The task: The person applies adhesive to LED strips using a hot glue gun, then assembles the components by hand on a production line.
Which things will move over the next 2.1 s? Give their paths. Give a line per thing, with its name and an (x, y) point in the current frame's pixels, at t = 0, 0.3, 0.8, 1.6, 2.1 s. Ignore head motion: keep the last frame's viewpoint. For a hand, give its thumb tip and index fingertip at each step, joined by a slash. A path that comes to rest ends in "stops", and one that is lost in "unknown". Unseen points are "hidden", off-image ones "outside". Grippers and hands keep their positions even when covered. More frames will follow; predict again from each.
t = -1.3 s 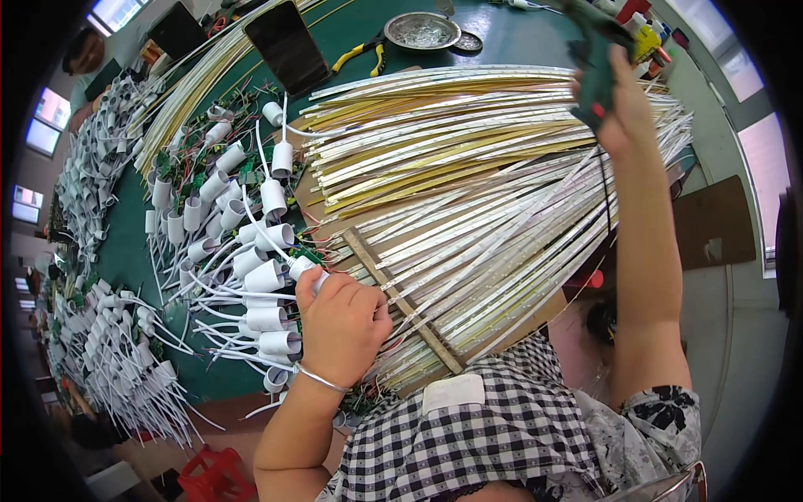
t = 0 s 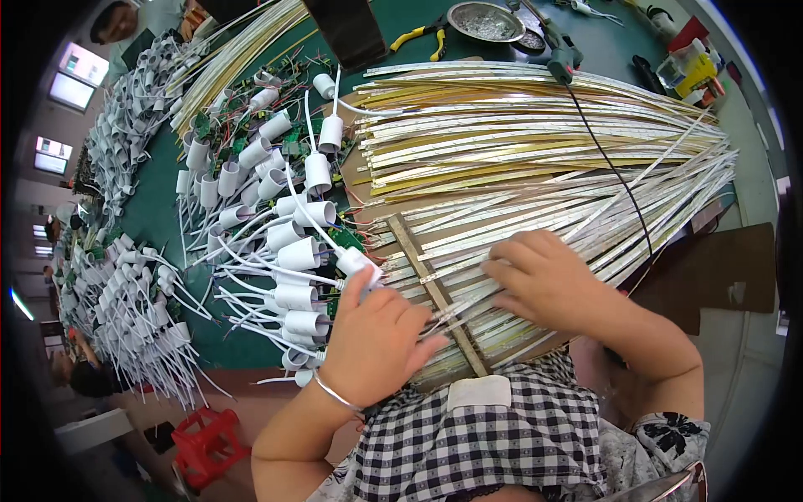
long flat brown bar: (437, 295) (437, 295) (437, 295) (446, 262) (354, 141)
white lamp socket with cable: (359, 266) (375, 270) (401, 275) (385, 272) hidden
white LED strip: (577, 230) (585, 249) (580, 256) (574, 240) (574, 240)
left hand: (430, 334)/(422, 318) (430, 298)/(431, 288) (389, 265)/(403, 243) (395, 304)/(395, 292) (402, 306)/(404, 291)
right hand: (502, 292)/(499, 265) (498, 321)/(497, 300) (514, 351)/(497, 288) (432, 251)/(447, 233) (234, 58)/(244, 84)

